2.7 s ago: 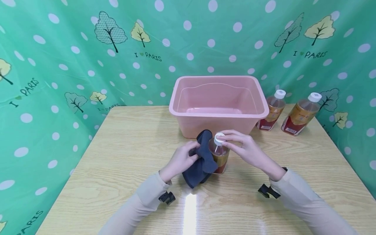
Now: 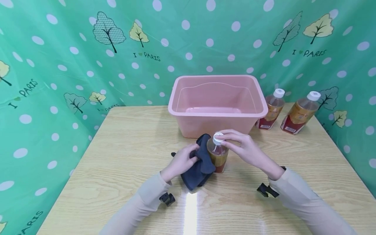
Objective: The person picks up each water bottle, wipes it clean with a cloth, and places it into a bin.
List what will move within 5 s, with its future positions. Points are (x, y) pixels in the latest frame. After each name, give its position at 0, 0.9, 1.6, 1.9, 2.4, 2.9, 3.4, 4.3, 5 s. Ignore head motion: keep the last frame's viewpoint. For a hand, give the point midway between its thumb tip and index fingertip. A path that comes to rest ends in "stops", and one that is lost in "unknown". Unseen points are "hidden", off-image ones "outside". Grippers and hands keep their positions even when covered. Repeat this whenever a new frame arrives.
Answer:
dark gray cloth: (199, 165) (200, 160) (198, 166) (197, 170) (196, 171) (193, 170) (191, 170) (192, 167) (196, 163)
left hand: (197, 155) (198, 150) (198, 155) (197, 159) (196, 160) (192, 160) (188, 159) (189, 157) (190, 153)

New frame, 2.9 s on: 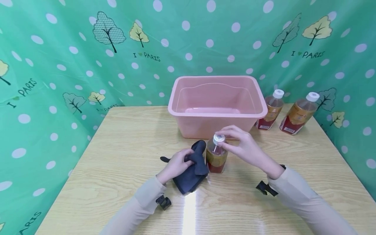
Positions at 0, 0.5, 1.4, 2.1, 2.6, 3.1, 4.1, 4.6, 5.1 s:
dark gray cloth: (193, 170) (190, 170) (192, 167) (196, 163) (199, 161) (199, 163) (196, 172) (197, 169) (199, 161)
left hand: (192, 160) (188, 159) (189, 157) (190, 154) (195, 151) (196, 154) (196, 161) (196, 159) (195, 152)

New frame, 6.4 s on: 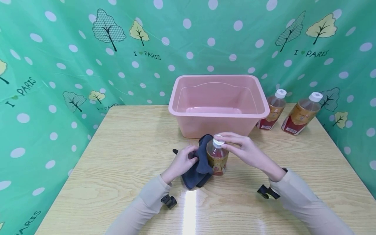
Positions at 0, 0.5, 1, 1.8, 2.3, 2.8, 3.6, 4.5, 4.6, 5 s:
dark gray cloth: (198, 166) (196, 170) (198, 168) (200, 160) (199, 163) (198, 167) (196, 172) (194, 172) stops

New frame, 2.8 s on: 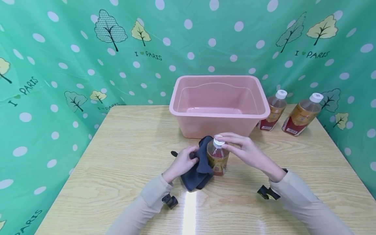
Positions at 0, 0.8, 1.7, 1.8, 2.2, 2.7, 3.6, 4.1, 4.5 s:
dark gray cloth: (198, 166) (196, 172) (194, 172) (194, 172) (191, 171) (188, 171) (182, 172) stops
white-capped tea bottle: (218, 157) (217, 157) (217, 157) (217, 157) (217, 158) (217, 158) (217, 143) (216, 124) (211, 105)
left hand: (197, 157) (197, 161) (195, 161) (194, 161) (191, 160) (187, 160) (179, 162) stops

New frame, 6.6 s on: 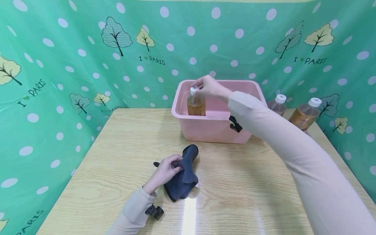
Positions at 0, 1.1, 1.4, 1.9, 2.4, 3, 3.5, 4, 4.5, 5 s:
right hand: (190, 90) (188, 102) (187, 103) (188, 103) (190, 99) (220, 89) (246, 84) (268, 82) (276, 88) (276, 94)

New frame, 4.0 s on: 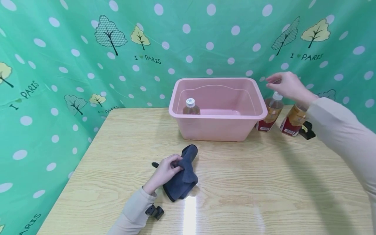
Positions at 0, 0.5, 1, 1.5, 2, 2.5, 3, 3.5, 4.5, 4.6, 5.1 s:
white-capped tea bottle: (271, 112) (271, 112) (270, 112) (271, 113) (272, 121) (272, 129) (262, 140) (242, 147) (215, 159) (214, 159) (212, 159)
right hand: (265, 80) (273, 85) (273, 91) (276, 94) (277, 102) (279, 111) (270, 121) (245, 130) (213, 145) (212, 145) (209, 147)

